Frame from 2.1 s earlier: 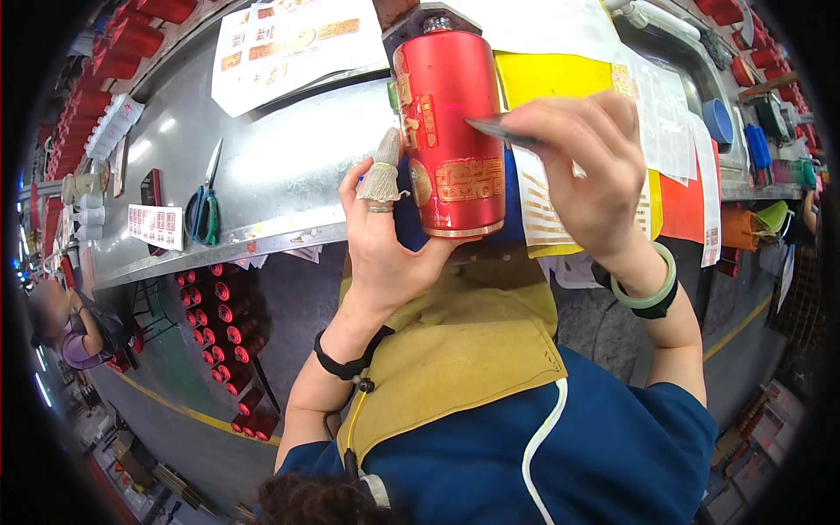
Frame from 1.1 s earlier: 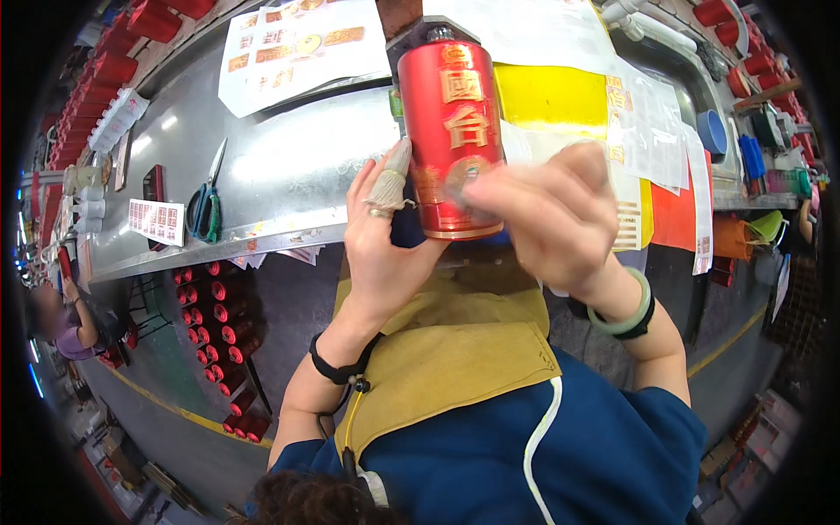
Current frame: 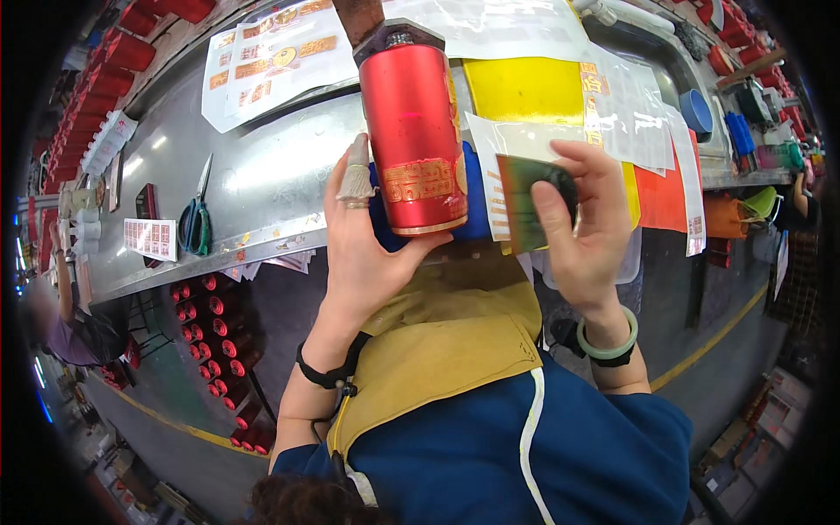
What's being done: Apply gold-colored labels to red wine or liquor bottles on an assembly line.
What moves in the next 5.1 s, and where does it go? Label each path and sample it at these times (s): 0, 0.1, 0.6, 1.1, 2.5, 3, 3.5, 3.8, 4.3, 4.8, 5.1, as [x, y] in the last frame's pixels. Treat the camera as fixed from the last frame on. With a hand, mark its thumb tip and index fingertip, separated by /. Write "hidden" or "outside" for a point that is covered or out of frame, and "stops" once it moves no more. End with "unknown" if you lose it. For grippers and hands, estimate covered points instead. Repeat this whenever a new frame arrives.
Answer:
dark green scraper card: [532, 202] [506, 232] [451, 267] [527, 227] hidden hidden hidden hidden [569, 110] [469, 46] [466, 75]
gold label with square seal and characters: hidden hidden hidden hidden [689, 234] [704, 216] [676, 196] [643, 176] [495, 116] [417, 110] [421, 115]
left hand: [439, 227]/[378, 146] [437, 228]/[369, 147] [422, 230]/[367, 155] [427, 226]/[435, 213] [414, 218]/[372, 144] [426, 224]/[355, 138] [436, 233]/[345, 143] [451, 225]/[361, 139] [455, 240]/[375, 124] [426, 132]/[382, 84] [429, 131]/[386, 88]
right hand: [536, 189]/[549, 156] [509, 213]/[513, 187] [459, 244]/[458, 225] [533, 212]/[542, 189] [697, 224]/[704, 227] [705, 209]/[706, 213] [655, 88]/[659, 88] [661, 80]/[663, 80] [527, 99]/[521, 88] [417, 61]/[426, 45] [401, 82]/[445, 70]

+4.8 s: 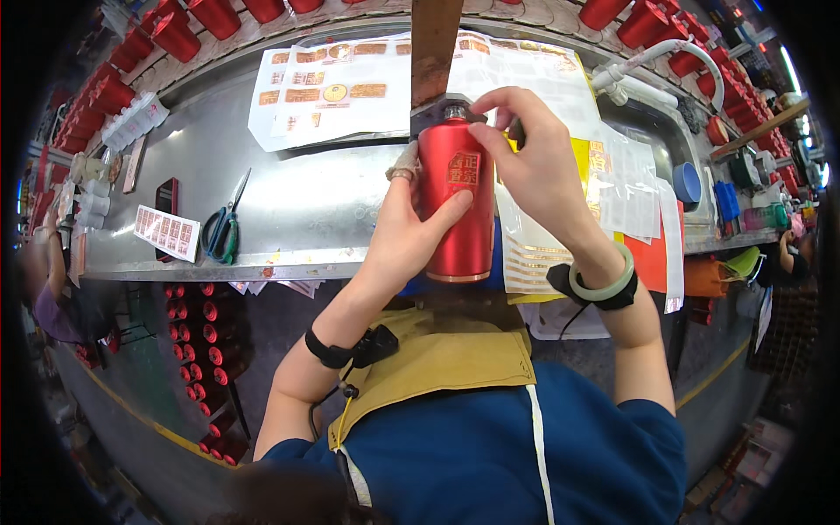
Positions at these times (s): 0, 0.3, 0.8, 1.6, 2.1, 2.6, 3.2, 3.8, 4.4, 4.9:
dark green scraper card: [516, 131] [506, 152] [510, 161] [514, 174] [508, 189] [485, 261] [483, 259] [483, 257] [514, 224] [516, 164]
right hand: [473, 136]/[481, 123] [454, 149]/[487, 143] [455, 149]/[488, 146] [467, 153]/[487, 151] [491, 142]/[487, 149] [482, 245]/[480, 221] [481, 239]/[479, 216] [480, 240]/[479, 216] [512, 208]/[501, 189] [470, 154]/[487, 154]

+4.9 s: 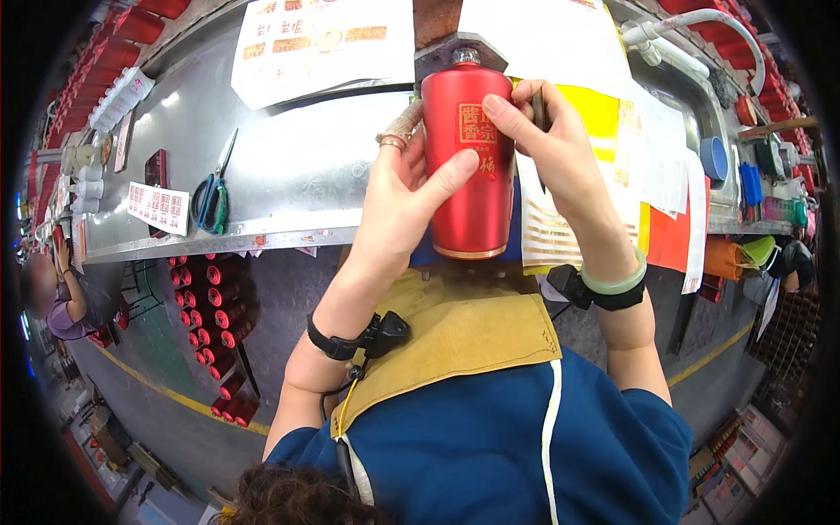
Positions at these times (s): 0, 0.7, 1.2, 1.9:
dark green scraper card: [539, 118] [537, 117] [532, 113] [533, 102]
left hand: [471, 154]/[433, 102] [479, 163]/[431, 101] [480, 161]/[431, 102] [433, 136]/[409, 101]
right hand: [484, 104]/[504, 104] [484, 104]/[501, 105] [483, 102]/[500, 100] [538, 115]/[521, 85]

